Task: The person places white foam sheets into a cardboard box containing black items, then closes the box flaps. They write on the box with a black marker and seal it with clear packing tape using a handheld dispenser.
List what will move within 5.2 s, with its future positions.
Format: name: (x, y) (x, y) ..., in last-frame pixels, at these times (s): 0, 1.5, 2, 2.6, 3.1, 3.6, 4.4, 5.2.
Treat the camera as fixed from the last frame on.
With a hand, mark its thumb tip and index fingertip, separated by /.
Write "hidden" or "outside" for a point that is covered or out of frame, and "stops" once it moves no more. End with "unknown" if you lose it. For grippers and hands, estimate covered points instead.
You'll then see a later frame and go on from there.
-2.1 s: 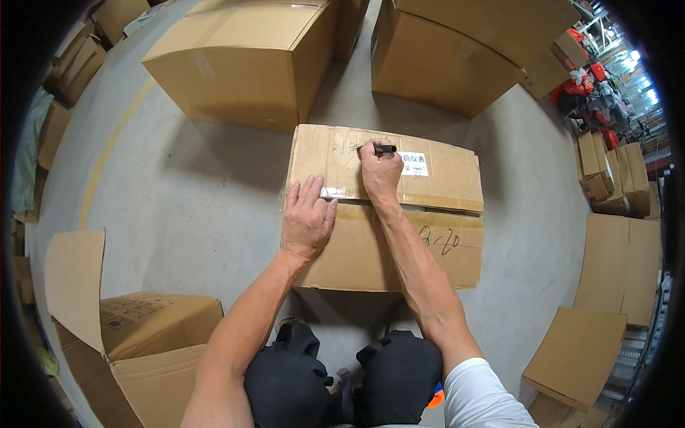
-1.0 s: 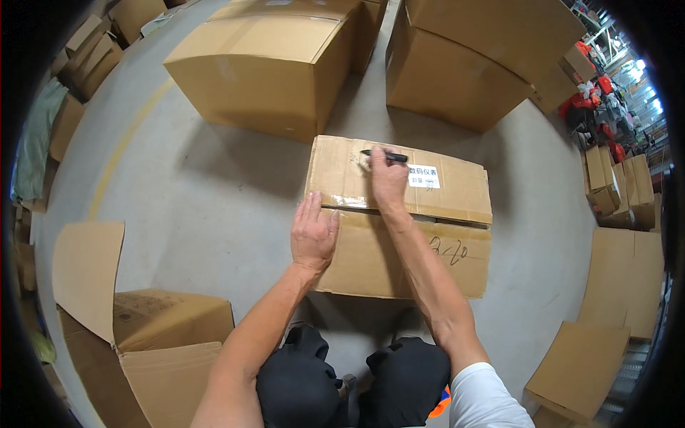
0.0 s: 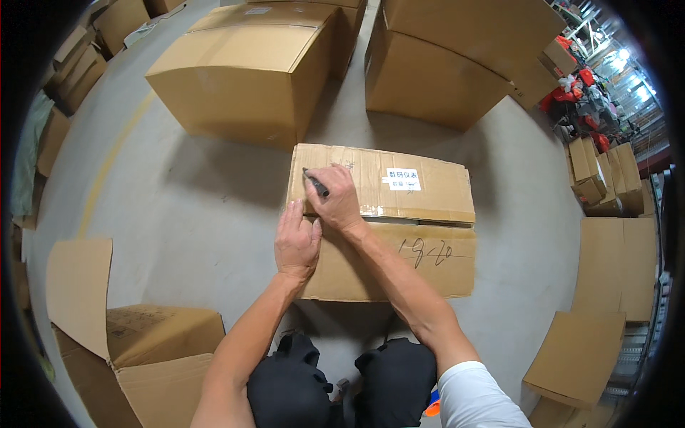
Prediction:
black marker: (317, 183) (342, 180) (339, 183) (352, 183) (353, 185) (363, 180) (333, 187) (343, 159)
left hand: (319, 223)/(307, 225) (321, 221)/(310, 219) (320, 221)/(308, 213) (319, 219)/(308, 220) (316, 220)/(305, 224) (316, 220)/(305, 221) (310, 223)/(293, 204) (312, 223)/(300, 204)
right hand: (310, 182)/(311, 173) (333, 176)/(334, 177) (331, 179)/(331, 184) (343, 179)/(345, 181) (342, 180)/(344, 184) (353, 173)/(352, 175) (324, 186)/(330, 184) (333, 156)/(334, 156)

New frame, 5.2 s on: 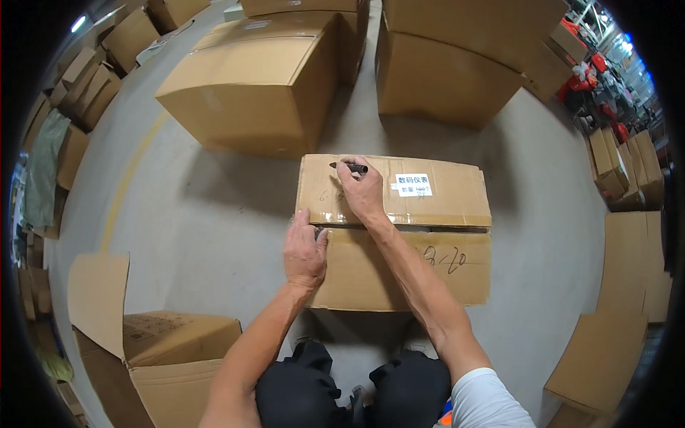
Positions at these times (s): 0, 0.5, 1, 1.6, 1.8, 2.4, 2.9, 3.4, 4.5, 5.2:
black marker: (351, 167) (337, 169) (358, 177) (357, 179) (362, 180) (353, 187) (379, 210) (359, 217) (478, 328) (433, 395)
blue and orange tape dispenser: (446, 414) (446, 414) (446, 414) (446, 414) (446, 414) (446, 414) (446, 414) (446, 414) (446, 414) (465, 409)
left hand: (324, 233)/(310, 214) (330, 232)/(316, 224) (330, 231)/(314, 215) (331, 230)/(316, 219) (331, 230)/(314, 215) (329, 231)/(317, 220) (325, 231)/(319, 221) (327, 232)/(327, 221) (316, 223)/(310, 206) (316, 216)/(311, 200)
right hand: (340, 165)/(342, 165) (326, 169)/(330, 165) (347, 175)/(347, 177) (348, 176)/(349, 179) (350, 177)/(352, 181) (341, 184)/(342, 186) (367, 207)/(367, 211) (349, 216)/(350, 220) (482, 330)/(469, 333) (446, 398)/(447, 404)

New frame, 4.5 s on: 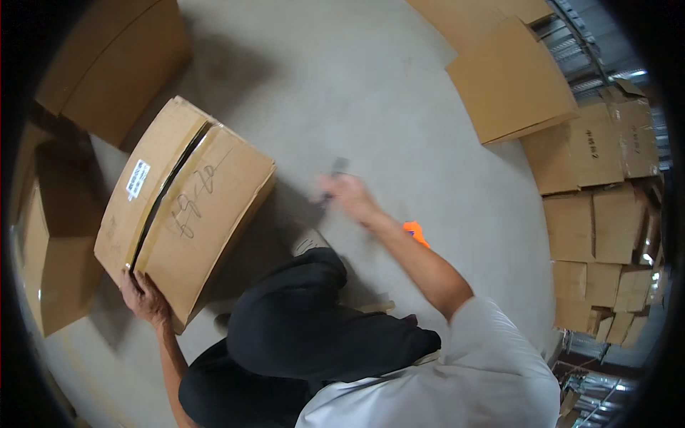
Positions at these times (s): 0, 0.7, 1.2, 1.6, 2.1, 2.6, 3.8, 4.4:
black marker: (332, 184) (397, 256) hidden hidden hidden hidden hidden hidden
blue and orange tape dispenser: (415, 233) (425, 242) (343, 150) (139, 204) (143, 222) (132, 178) (131, 191) (292, 289)
left hand: (141, 269)/(129, 263) (141, 263)/(133, 257) (149, 259)/(137, 254) (140, 249)/(131, 244) (123, 218)/(133, 220) (126, 149)/(128, 156) (243, 260)/(193, 235) (234, 252)/(183, 227)
right hand: (325, 185)/(324, 198) (410, 246)/(419, 248) (362, 150)/(348, 162) (154, 197)/(173, 198) (159, 233)/(178, 217) (138, 191)/(160, 194) (132, 179)/(148, 190) (302, 307)/(312, 300)

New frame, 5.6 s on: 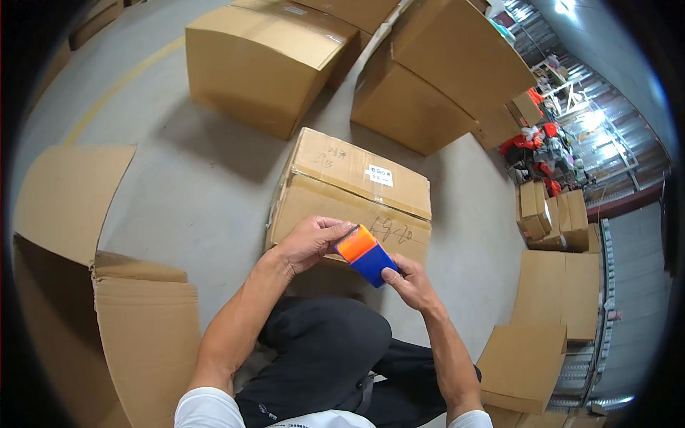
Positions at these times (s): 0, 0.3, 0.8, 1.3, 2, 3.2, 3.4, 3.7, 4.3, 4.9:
blue and orange tape dispenser: (367, 256) (349, 233) (327, 182) (327, 180) (478, 233) (441, 237) (433, 231) (433, 213) (426, 215) (378, 296)
left hand: (348, 220)/(359, 230) (315, 201)/(318, 204) (246, 177)/(247, 181) (292, 183)/(291, 154) (373, 208)/(376, 184) (436, 208)/(434, 219) (424, 203)/(418, 209) (413, 160)/(412, 159) (314, 159)/(293, 141) (308, 180)/(275, 157)
right hand: (382, 270)/(377, 263) (362, 232)/(367, 237) (333, 179)/(350, 182) (330, 178)/(345, 183) (481, 237)/(489, 234) (450, 239)/(450, 252) (440, 235)/(439, 245) (439, 215)/(429, 226) (431, 215)/(422, 227) (382, 284)/(376, 291)

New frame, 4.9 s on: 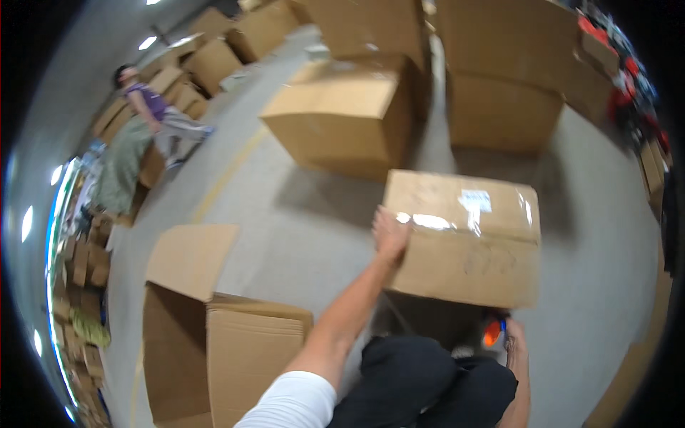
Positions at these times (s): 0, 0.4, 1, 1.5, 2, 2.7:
blue and orange tape dispenser: (496, 330) (494, 319) (435, 213) (443, 184) (556, 222) (519, 257)
left hand: (406, 223)/(372, 209) (424, 274)/(435, 279) (359, 194)/(361, 194) (377, 179)/(384, 191) (375, 179)/(373, 200) (419, 225)/(417, 223)
right hand: (499, 315)/(495, 324) (502, 324)/(507, 330) (444, 224)/(458, 218) (449, 185)/(462, 187) (556, 225)/(564, 220) (523, 274)/(531, 272)

